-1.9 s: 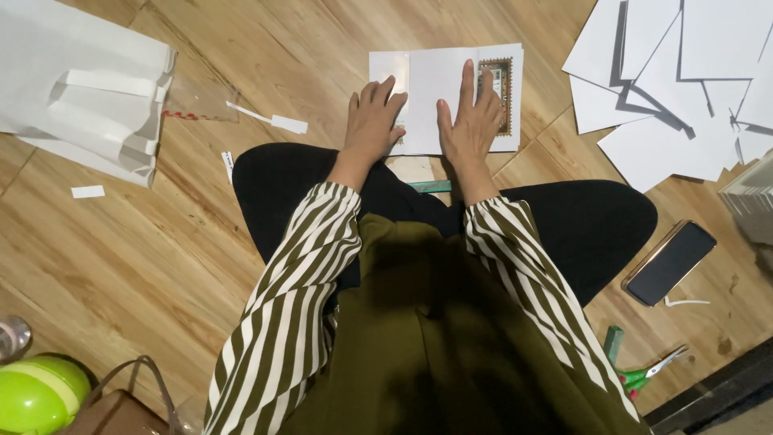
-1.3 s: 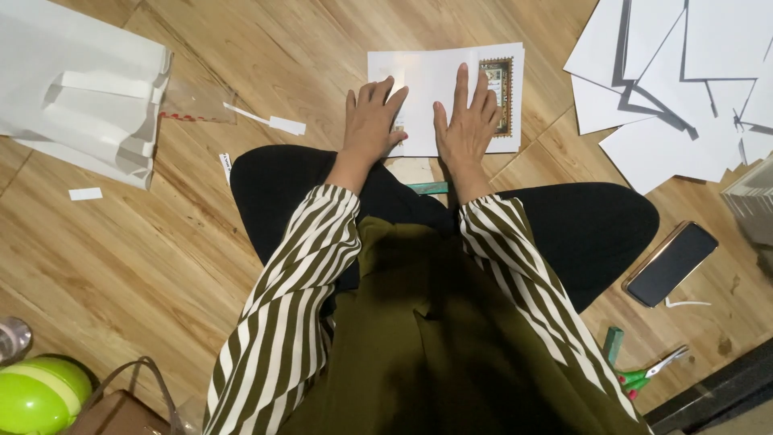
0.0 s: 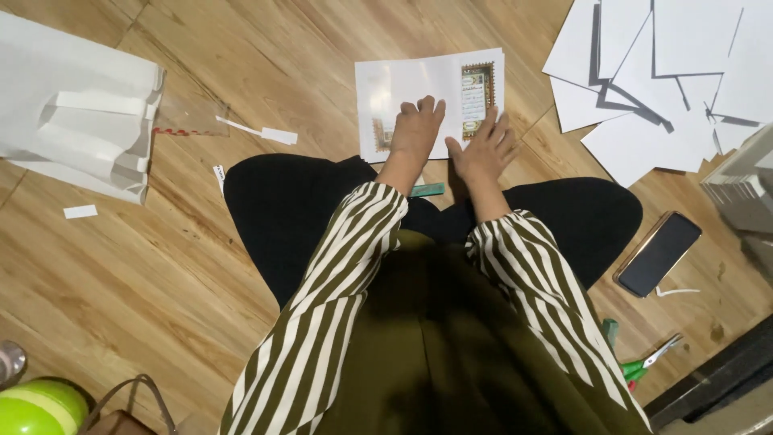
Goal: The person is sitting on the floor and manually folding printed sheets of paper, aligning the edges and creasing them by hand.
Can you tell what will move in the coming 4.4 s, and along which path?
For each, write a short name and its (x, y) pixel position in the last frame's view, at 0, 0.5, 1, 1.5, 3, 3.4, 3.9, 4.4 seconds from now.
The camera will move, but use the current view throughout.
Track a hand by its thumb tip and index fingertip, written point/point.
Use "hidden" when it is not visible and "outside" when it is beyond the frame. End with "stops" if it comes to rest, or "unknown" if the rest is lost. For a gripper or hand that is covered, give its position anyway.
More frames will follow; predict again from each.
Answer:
printed sheet with white back: (420, 103) (420, 102) (420, 101) (422, 102) (700, 29) stops
printed sheet with white back: (481, 92) (481, 92) (481, 92) (481, 92) (408, 103) (428, 98) (422, 102) (421, 101)
left hand: (415, 139)/(437, 103) (418, 127)/(435, 107) (422, 124)/(433, 107) (421, 149)/(430, 109) (391, 120)/(378, 124) (391, 136)/(390, 95) stops
right hand: (446, 142)/(494, 110) (460, 118)/(521, 88) (462, 141)/(506, 74) (446, 133)/(470, 122) (417, 121)/(446, 80) (432, 109)/(457, 72) (427, 115)/(447, 78) (424, 113)/(445, 77)

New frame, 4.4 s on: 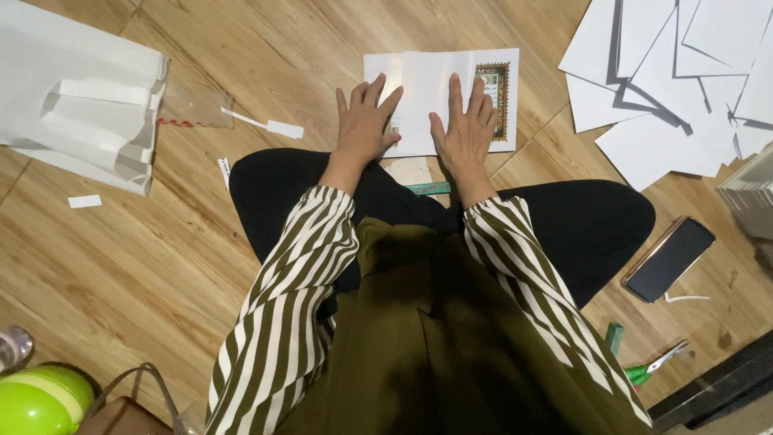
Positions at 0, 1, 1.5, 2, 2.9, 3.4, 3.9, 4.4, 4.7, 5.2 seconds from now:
printed sheet with white back: (431, 101) (429, 98) (432, 96) (432, 98) (436, 99) (715, 49) (727, 65) stops
printed sheet with white back: (500, 97) (500, 97) (500, 97) (500, 97) (500, 97) (500, 97) (453, 116) (455, 124) (451, 117) (443, 115)
printed sheet with white back: hidden hidden hidden hidden hidden hidden hidden (511, 88) (511, 88) (492, 96)
left hand: (397, 137)/(400, 90) (418, 137)/(444, 101) (416, 139)/(445, 100) (417, 141)/(445, 103) (429, 151)/(431, 113) (422, 159)/(426, 133) (425, 152)/(422, 143) (452, 132)/(446, 127) (450, 123)/(453, 123) (430, 119)/(432, 122)
right hand: (433, 112)/(456, 76) (466, 153)/(527, 128) (479, 64)/(548, 31) (467, 158)/(518, 105) (458, 129)/(473, 124) (550, 98)/(553, 99) (511, 119)/(526, 112) (500, 100)/(506, 98) (446, 132)/(465, 103) (505, 92)/(543, 72)

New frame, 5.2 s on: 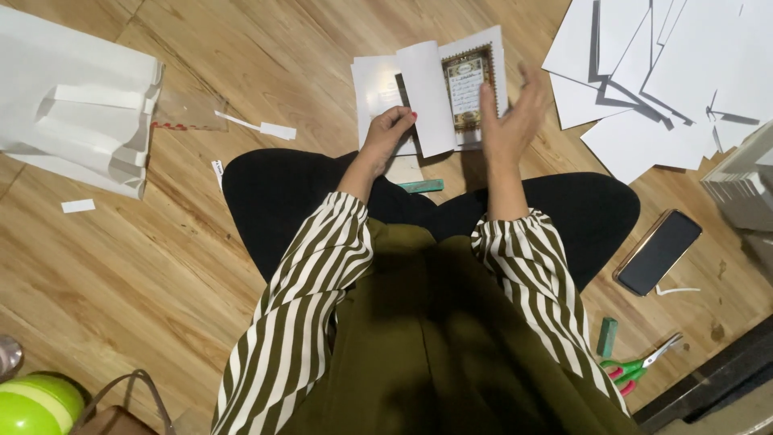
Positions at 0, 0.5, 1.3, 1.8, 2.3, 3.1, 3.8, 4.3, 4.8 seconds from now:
printed sheet with white back: (420, 99) (435, 100) (433, 91) (431, 81) (427, 80) (424, 83) (424, 83) (428, 87) (428, 89)
printed sheet with white back: (471, 87) (481, 62) stops
left hand: (415, 115)/(417, 118) (405, 109)/(405, 98) (392, 130)/(393, 111) (397, 131)/(398, 88) (396, 130)/(397, 86) (394, 130)/(396, 89) (395, 132)/(397, 88) (425, 121)/(439, 96) (422, 117)/(437, 101)
right hand: (484, 84)/(520, 64) (448, 101)/(464, 88) (443, 93)/(460, 62) (442, 90)/(460, 59) (437, 89)/(456, 58) (433, 90)/(454, 59) (432, 90)/(454, 59) (438, 101)/(462, 70) (459, 140)/(528, 123)

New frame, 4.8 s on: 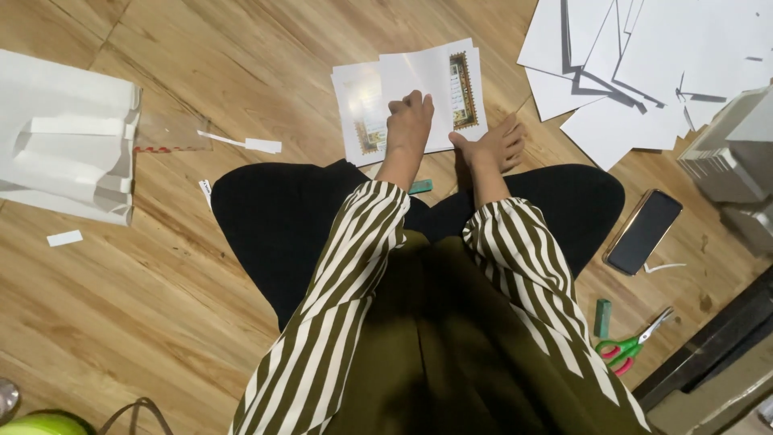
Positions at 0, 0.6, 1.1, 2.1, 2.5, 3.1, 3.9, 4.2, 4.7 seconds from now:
printed sheet with white back: (413, 92) (414, 101) (416, 94) (519, 33) (692, 54) stops
printed sheet with white back: (465, 89) (465, 89) (465, 89) (465, 89) (434, 110) (414, 113) (417, 98) (414, 95) (413, 91)
left hand: (409, 119)/(423, 102) (413, 122)/(421, 103) (406, 131)/(421, 103) (410, 160)/(404, 140) (406, 158)/(404, 141) (395, 124)/(387, 132) (378, 135)/(374, 101) (374, 133)/(377, 109) (377, 139)/(373, 98)
right hand: (448, 139)/(514, 117) (449, 56)/(524, 21) (449, 132)/(503, 81) (534, 76)/(537, 76) (473, 113)/(494, 109) (398, 145)/(397, 145) (423, 108)/(446, 73) (423, 102)/(446, 64) (415, 98)/(439, 65)

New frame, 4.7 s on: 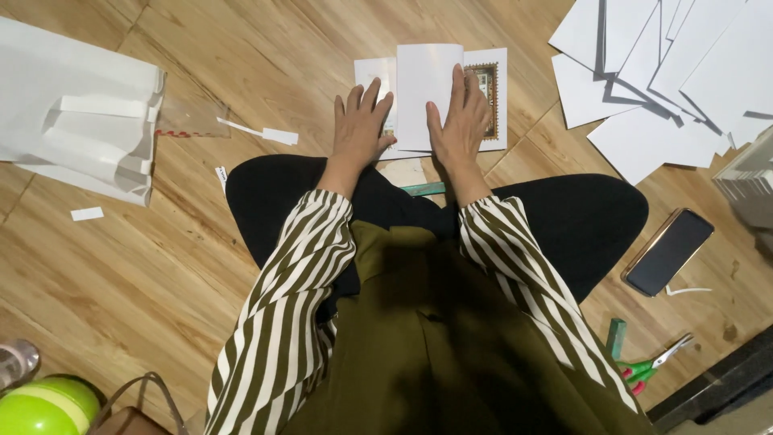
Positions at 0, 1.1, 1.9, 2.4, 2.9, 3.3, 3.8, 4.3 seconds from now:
left hand: (391, 139)/(389, 97) (392, 141)/(390, 89) (413, 126)/(422, 110) (428, 122)/(434, 100) (417, 122)/(429, 99) (417, 130)/(429, 107) stops
right hand: (432, 101)/(459, 68) (423, 107)/(442, 71) (423, 112)/(442, 75) (444, 151)/(458, 118) (465, 138)/(476, 137) (461, 97)/(478, 94) (461, 64)/(475, 57) (621, 23)/(607, 7)

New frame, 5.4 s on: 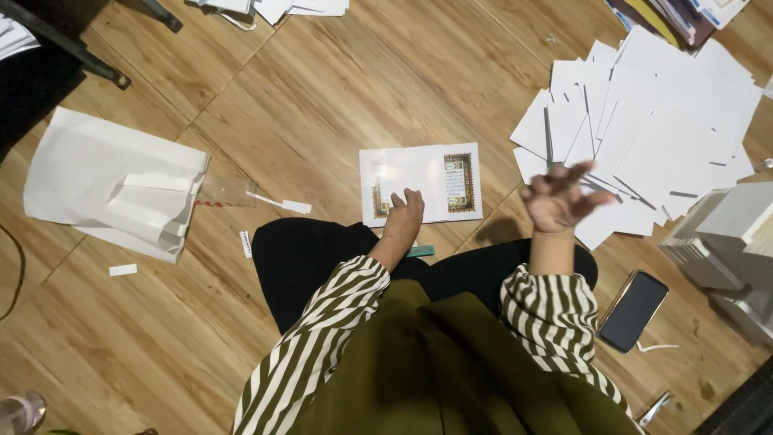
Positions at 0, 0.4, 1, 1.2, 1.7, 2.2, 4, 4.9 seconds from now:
printed sheet with white back: (412, 180) (411, 181) (412, 181) (411, 182) (413, 182) (401, 180) (374, 267) (530, 261)
left hand: (415, 210)/(416, 192) (407, 208)/(414, 193) (411, 208)/(417, 195) (411, 209)/(417, 196) (413, 212)/(418, 197) (420, 210)/(419, 199) (334, 333)/(330, 330) (412, 347)/(388, 347)
right hand: (614, 196)/(597, 163) (440, 219)/(451, 193) (442, 213)/(448, 197) (443, 210)/(449, 197) (443, 207)/(451, 196) (425, 200)/(432, 202) unknown

